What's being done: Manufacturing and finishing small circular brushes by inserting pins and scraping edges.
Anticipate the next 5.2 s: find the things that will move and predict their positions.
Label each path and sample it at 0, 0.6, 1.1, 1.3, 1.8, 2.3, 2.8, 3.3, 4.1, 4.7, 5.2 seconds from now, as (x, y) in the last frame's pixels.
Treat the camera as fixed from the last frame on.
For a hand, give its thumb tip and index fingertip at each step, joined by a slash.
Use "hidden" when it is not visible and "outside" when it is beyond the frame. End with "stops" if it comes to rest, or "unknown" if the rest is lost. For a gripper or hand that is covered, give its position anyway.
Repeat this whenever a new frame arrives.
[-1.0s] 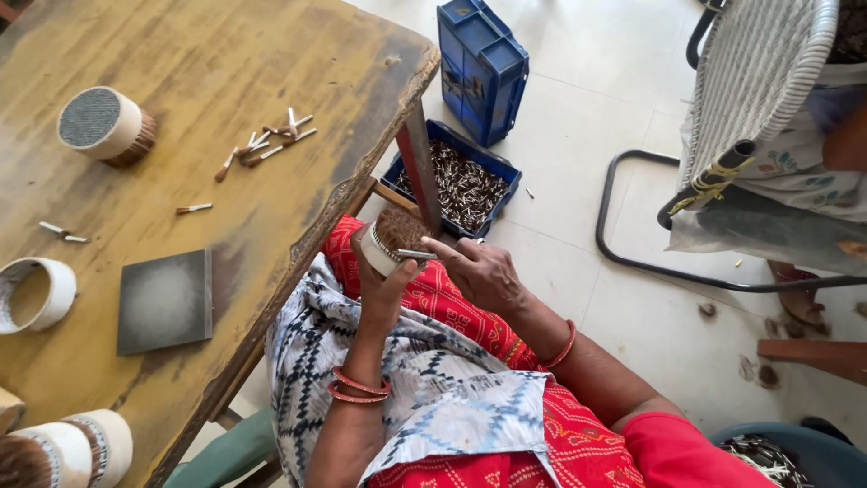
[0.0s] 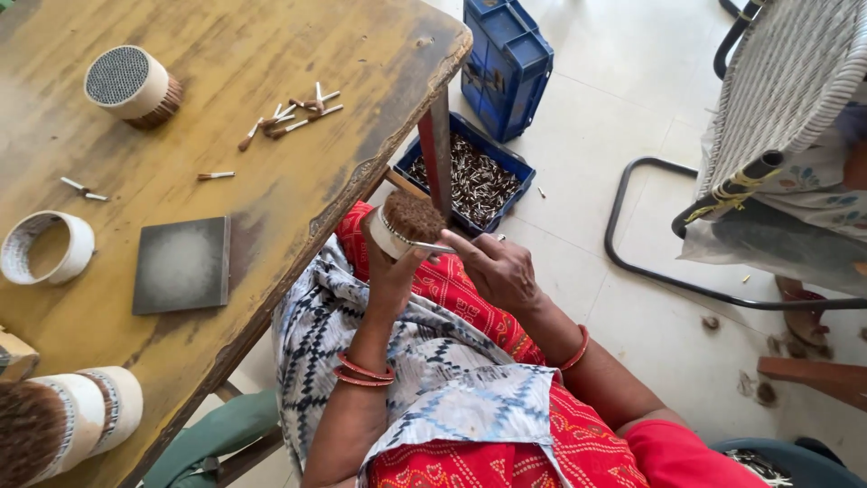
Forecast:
round bundle of brown brushes in a white ring: (404, 225) (450, 263) (411, 229) (417, 238) (414, 224) (419, 233) (400, 229) (407, 232) (407, 234) (465, 271) (406, 238)
small metal comb: (436, 248) (462, 170) (439, 246) (435, 227) (475, 215) (434, 222) (459, 238) (429, 236) (461, 249) (497, 151) (436, 255)
left hand: (423, 244)/(388, 205) (460, 281)/(435, 225) (430, 251)/(397, 210) (431, 254)/(408, 213) (431, 246)/(407, 206) (431, 253)/(404, 210) (417, 251)/(403, 214) (422, 251)/(392, 208) (425, 256)/(402, 215) (471, 303)/(448, 231) (423, 259)/(387, 211)
right hand: (463, 251)/(452, 226) (470, 213)/(468, 190) (465, 251)/(453, 225) (454, 243)/(441, 214) (492, 229)/(489, 200) (459, 235)/(447, 203) (476, 242)/(469, 214) (449, 246)/(435, 218) (483, 250)/(473, 222) (502, 185)/(501, 163) (456, 256)/(441, 231)

